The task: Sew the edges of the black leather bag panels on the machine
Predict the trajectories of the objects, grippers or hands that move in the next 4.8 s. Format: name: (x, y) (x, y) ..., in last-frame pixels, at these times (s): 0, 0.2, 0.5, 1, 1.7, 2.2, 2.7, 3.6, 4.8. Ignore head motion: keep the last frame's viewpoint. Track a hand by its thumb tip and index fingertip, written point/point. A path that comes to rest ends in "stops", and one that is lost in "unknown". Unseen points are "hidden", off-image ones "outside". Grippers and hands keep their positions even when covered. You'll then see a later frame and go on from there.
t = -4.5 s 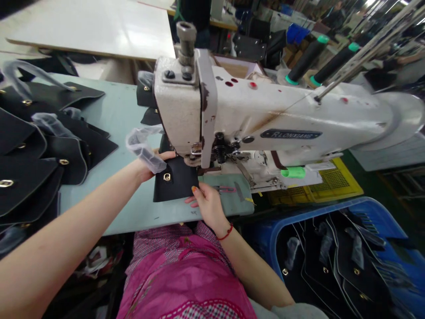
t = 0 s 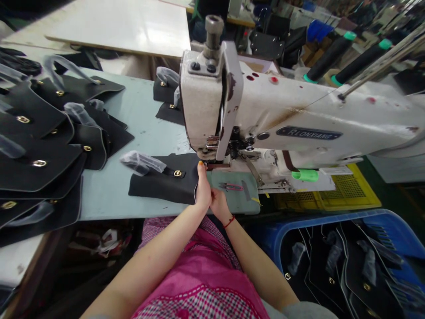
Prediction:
black leather bag panel with wrapped handle: (166, 179) (167, 178) (168, 177) (171, 177) (173, 178) (163, 177) (162, 174) (160, 171) (170, 164)
right hand: (205, 192)/(205, 199) (213, 183)/(208, 187) (205, 164)/(205, 179) (201, 164)/(203, 179) (203, 167)/(210, 181) (204, 175)/(210, 189) (203, 169)/(210, 184) (204, 182)/(203, 195) (201, 161)/(197, 173)

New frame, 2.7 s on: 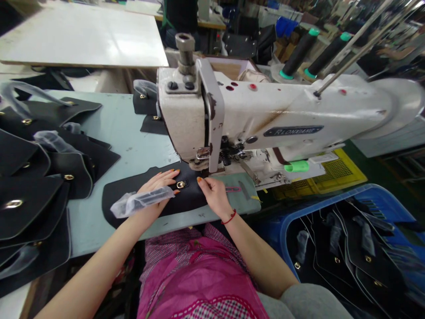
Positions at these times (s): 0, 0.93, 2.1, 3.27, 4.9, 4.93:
black leather bag panel with wrapped handle: (157, 191) (153, 188) (163, 178) (145, 183) (163, 216) (163, 216)
left hand: (177, 191)/(177, 183) (174, 185)/(178, 175) (169, 162)/(161, 166) (194, 171)/(188, 184) (197, 185)/(203, 191) (195, 186)/(200, 190)
right hand: (198, 178)/(207, 191) (202, 190)/(202, 204) (195, 170)/(193, 183) (200, 201)/(197, 209) (207, 189)/(203, 196) (206, 187)/(201, 194)

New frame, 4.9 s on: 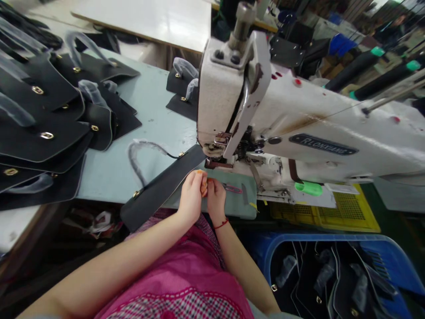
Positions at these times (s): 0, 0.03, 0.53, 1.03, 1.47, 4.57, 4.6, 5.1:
black leather bag panel with wrapped handle: (163, 189) (163, 189) (160, 190) (168, 198) (192, 208) (163, 214) (163, 214) (155, 207)
left hand: (203, 172)/(206, 179) (201, 172)/(204, 177) (204, 155)/(211, 148) (204, 156)/(207, 149) (209, 160)/(209, 157) unknown
right hand: (210, 180)/(204, 185) (210, 177)/(203, 182) (198, 158)/(195, 170) (200, 160)/(200, 174) (203, 163)/(208, 177) (183, 166)/(185, 159) (184, 166)/(186, 159) (168, 198)/(166, 191)

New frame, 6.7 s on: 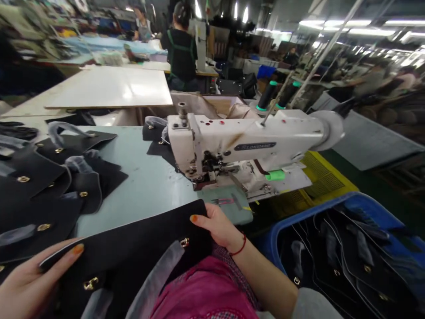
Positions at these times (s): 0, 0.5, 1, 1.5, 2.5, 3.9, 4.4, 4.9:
black leather bag panel with wrapped handle: (129, 261) (139, 253) (153, 248) (173, 241) (145, 232) (155, 263) (157, 261) (159, 259)
right hand: (193, 216)/(186, 214) (194, 211)/(190, 214) (207, 207)/(202, 205) (218, 207)/(218, 202) (107, 289)/(95, 263) (199, 219)/(193, 215) (167, 226)/(159, 224) (171, 234)/(161, 233)

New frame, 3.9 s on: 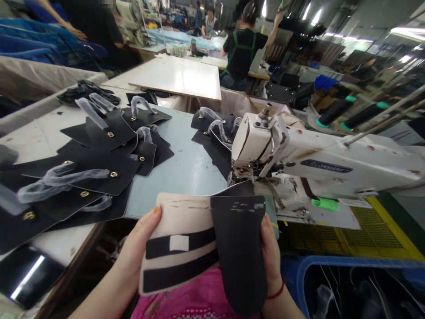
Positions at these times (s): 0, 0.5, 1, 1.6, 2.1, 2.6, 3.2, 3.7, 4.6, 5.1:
black leather bag panel with wrapped handle: (203, 244) (198, 242) (199, 239) (201, 244) (201, 241) (200, 237) (201, 243) (183, 195) (212, 176) (218, 170)
left hand: (168, 211)/(178, 214) (172, 221)/(173, 208) (172, 223)/(170, 226) (183, 225)/(183, 230) (190, 226)/(191, 234) (194, 227)/(196, 234) (186, 223)/(187, 231) (171, 226)/(178, 222) (212, 191)/(212, 191) (222, 171)/(220, 172)
right hand: (254, 221)/(244, 214) (215, 214)/(207, 209) (216, 223)/(208, 218) (212, 226)/(200, 219) (206, 219)/(194, 214) (200, 216)/(191, 213) (210, 217)/(208, 225) (231, 211)/(221, 201) (224, 199)/(219, 208) (232, 181)/(227, 192)

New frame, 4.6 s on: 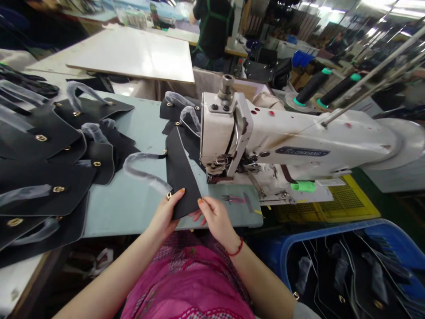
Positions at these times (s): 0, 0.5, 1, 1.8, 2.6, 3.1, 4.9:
black leather bag panel with wrapped handle: (183, 175) (192, 167) (193, 169) (192, 165) (190, 163) (183, 155) (170, 188)
pink thread snips: (234, 199) (234, 199) (234, 199) (234, 199) (234, 199) (234, 199) (219, 195)
left hand: (186, 192)/(187, 192) (197, 167)/(195, 168) (198, 165)/(197, 166) (199, 175)/(198, 172) (197, 170)/(196, 170) (197, 175)/(194, 174) (188, 126)/(190, 131)
right hand: (198, 200)/(194, 211) (208, 177)/(204, 190) (207, 177)/(204, 187) (205, 178)/(200, 190) (203, 175)/(194, 184) (203, 176)/(197, 185) (214, 196)/(213, 198)

